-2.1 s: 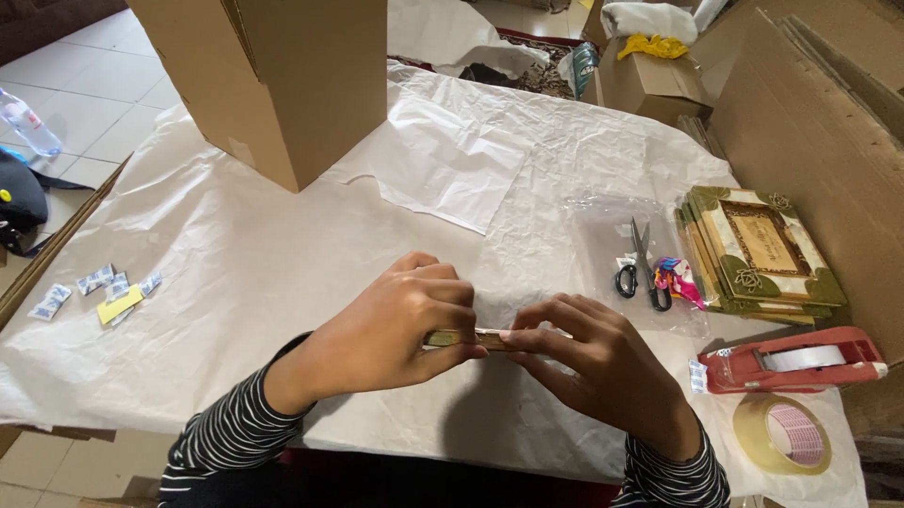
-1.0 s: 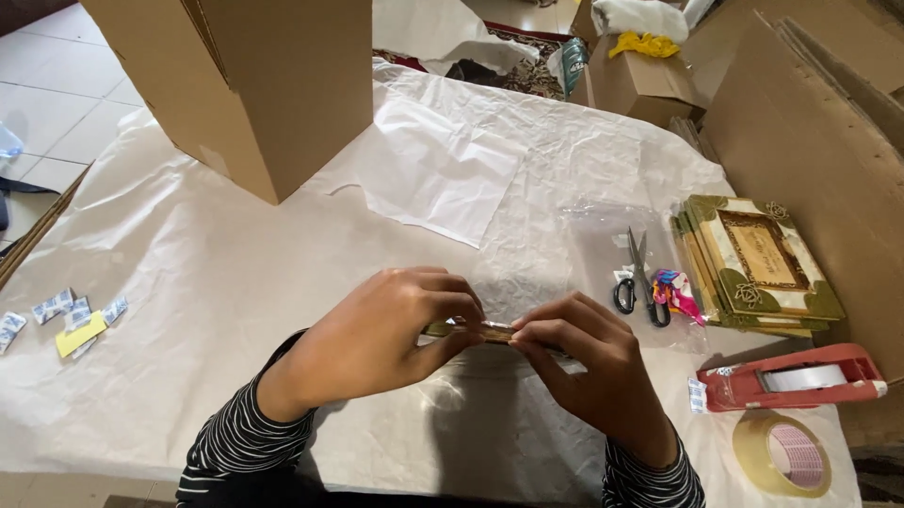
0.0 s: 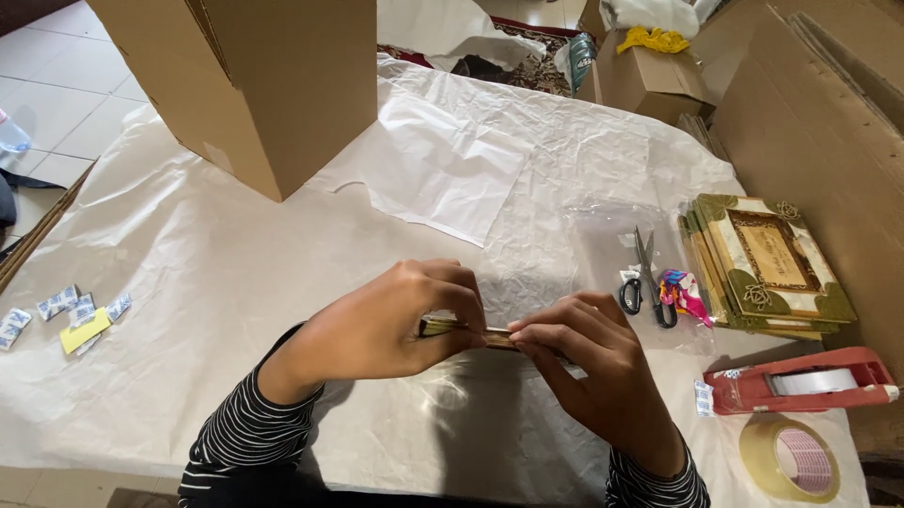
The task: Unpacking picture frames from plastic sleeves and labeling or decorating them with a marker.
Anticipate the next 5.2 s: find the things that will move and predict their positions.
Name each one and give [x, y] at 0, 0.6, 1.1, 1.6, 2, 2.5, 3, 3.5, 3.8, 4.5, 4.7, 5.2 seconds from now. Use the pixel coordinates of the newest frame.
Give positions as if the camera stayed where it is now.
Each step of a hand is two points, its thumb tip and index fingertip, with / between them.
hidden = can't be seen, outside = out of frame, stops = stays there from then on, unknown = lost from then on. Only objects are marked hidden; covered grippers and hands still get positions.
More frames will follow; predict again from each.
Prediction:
green and gold picture frame in clear plastic sleeve: [496, 343] [497, 343] [499, 353] [491, 346] [490, 341] [497, 336] [499, 326] [503, 325] [506, 326] [492, 324] [489, 319] [487, 333]
left hand: [482, 338]/[478, 347] [483, 341]/[477, 350] [484, 340]/[476, 341] [478, 317]/[490, 330] [478, 324]/[480, 336] [490, 325]/[504, 317] [497, 325]/[496, 318] [485, 321]/[494, 329] [489, 323]/[494, 331] [484, 294]/[484, 307] [483, 294]/[482, 289] [484, 309]/[485, 324]
right hand: [516, 342]/[515, 341] [518, 348]/[522, 344] [522, 347]/[527, 346] [526, 321]/[527, 322] [514, 327]/[526, 330] [521, 330]/[522, 320] [518, 330]/[513, 320] [522, 331]/[528, 329] [527, 329]/[536, 327] [528, 306]/[532, 307] [531, 292]/[528, 293] [525, 308]/[528, 315]

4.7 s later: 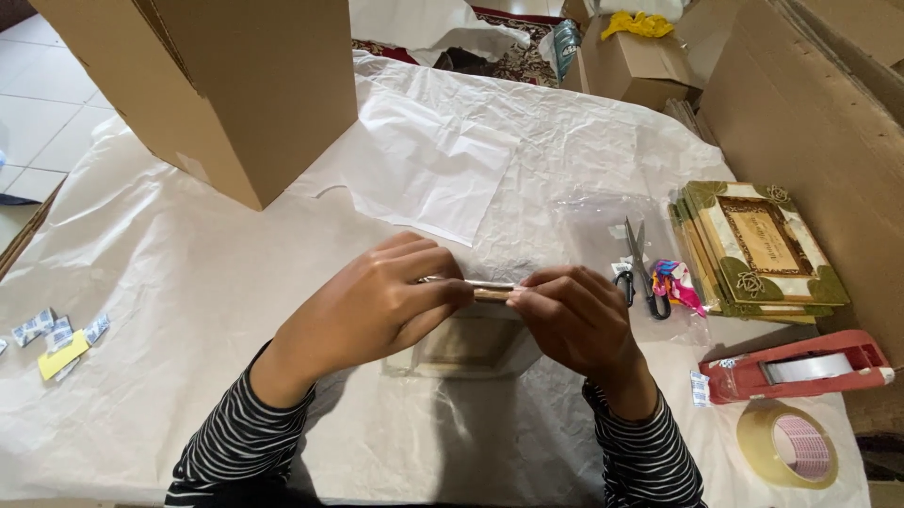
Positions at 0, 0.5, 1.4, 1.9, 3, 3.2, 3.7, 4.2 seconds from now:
green and gold picture frame in clear plastic sleeve: [475, 330] [472, 346] [487, 348] [485, 353] [494, 346] stops
left hand: [466, 305]/[466, 299] [466, 322]/[469, 337] [474, 320]/[485, 311] [478, 311]/[481, 311] [475, 303]/[482, 300] [473, 304]/[480, 301] stops
right hand: [517, 299]/[514, 300] [511, 317]/[515, 325] [512, 315]/[525, 316] [529, 318]/[556, 293] [782, 369]/[774, 367] [783, 369]/[774, 367] [760, 375]/[760, 374] [759, 371]/[782, 384]

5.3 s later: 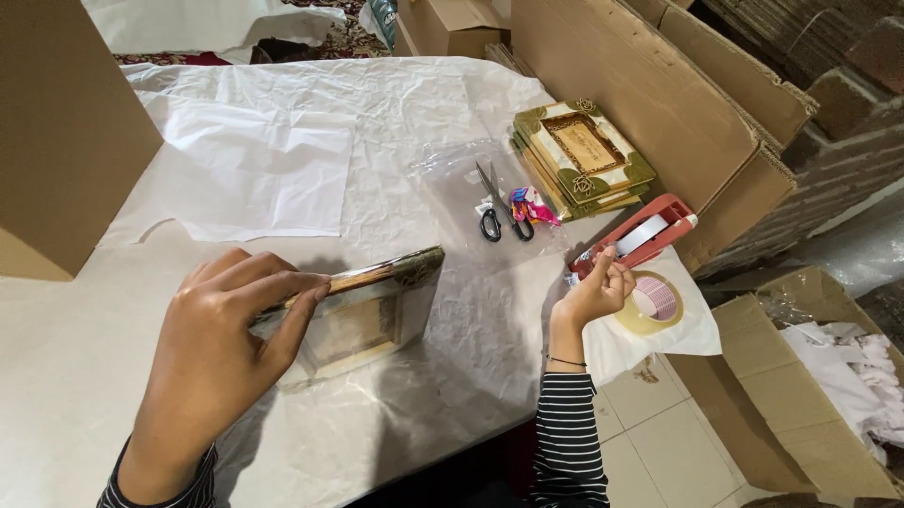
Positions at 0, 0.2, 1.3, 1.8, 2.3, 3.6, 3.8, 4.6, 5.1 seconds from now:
right hand: [612, 251]/[595, 260] [608, 251]/[594, 262] [603, 251]/[586, 273] stops

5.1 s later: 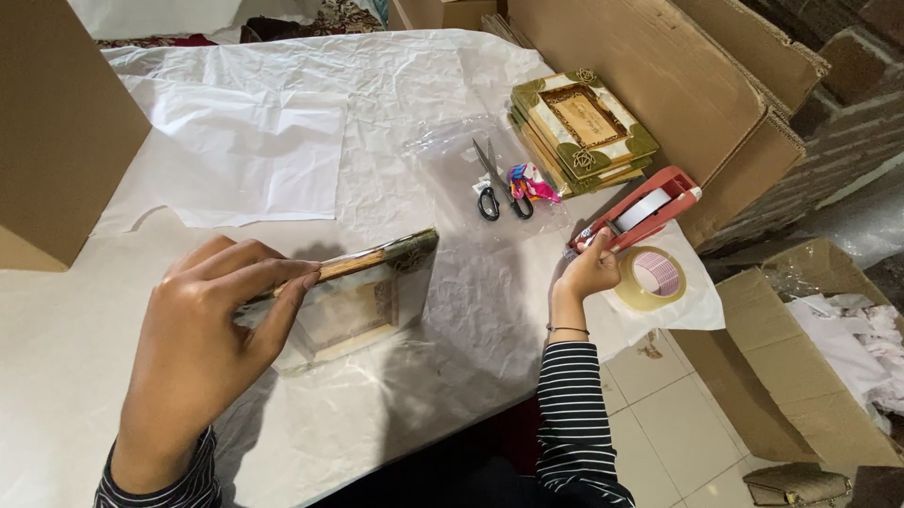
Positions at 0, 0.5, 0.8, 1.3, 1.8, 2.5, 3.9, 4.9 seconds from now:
green and gold picture frame in clear plastic sleeve: [347, 303] [348, 302] [348, 301] [347, 304] [344, 308] [344, 306] [315, 333] [293, 324]
small strip of clear tape: hidden hidden hidden hidden hidden hidden [505, 218] [316, 278]
left hand: [309, 278]/[316, 278] [311, 283]/[316, 279] [312, 277]/[318, 276] [311, 283]/[319, 278] [309, 282]/[315, 281] [309, 285]/[314, 281] [284, 310]/[292, 307] [280, 286]/[289, 298]
right hand: [608, 231]/[584, 251] [608, 231]/[588, 251] [611, 232]/[586, 246] [611, 234]/[588, 249] [610, 233]/[587, 250] [611, 237]/[587, 251] [511, 211]/[525, 239] [324, 270]/[369, 287]

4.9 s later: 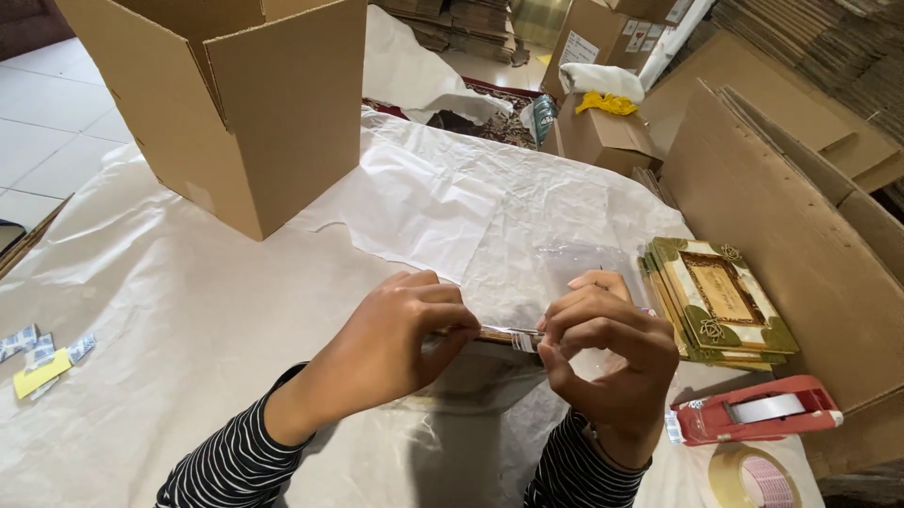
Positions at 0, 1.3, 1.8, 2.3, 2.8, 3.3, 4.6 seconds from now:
small strip of clear tape: [524, 340] [488, 338] [540, 341] [559, 364] [553, 355] [557, 395] [564, 297]
left hand: [475, 332]/[475, 344] [478, 340]/[476, 350] [477, 341]/[473, 352] [478, 341]/[461, 355] [475, 340]/[467, 355] [477, 338]/[465, 354] [466, 325]/[465, 338]
right hand: [534, 337]/[565, 367] [494, 353]/[511, 369] [526, 338]/[547, 357] [559, 364]/[576, 372] [560, 391]/[585, 385] [584, 421]/[572, 395] [556, 307]/[572, 301]

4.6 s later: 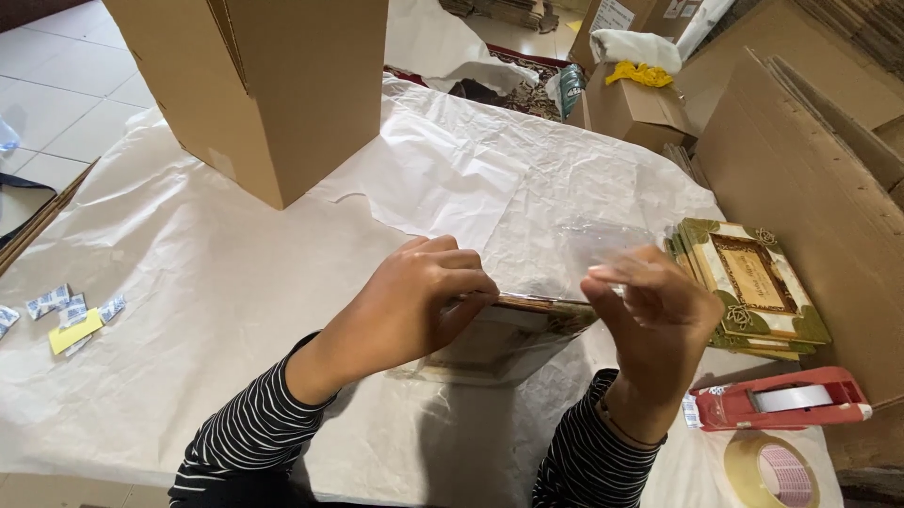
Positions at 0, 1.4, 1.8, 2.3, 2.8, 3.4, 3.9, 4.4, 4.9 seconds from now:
small strip of clear tape: [592, 272] [569, 301] [569, 285] [540, 301] [561, 324] [524, 298] [514, 294] stops
right hand: [583, 283]/[600, 277] [580, 289]/[609, 271] [577, 285]/[579, 277] [569, 304]/[576, 297] [576, 323]/[587, 318] [524, 312]/[540, 295] [515, 306]/[528, 297] [512, 312]/[526, 288] [513, 306]/[526, 282]

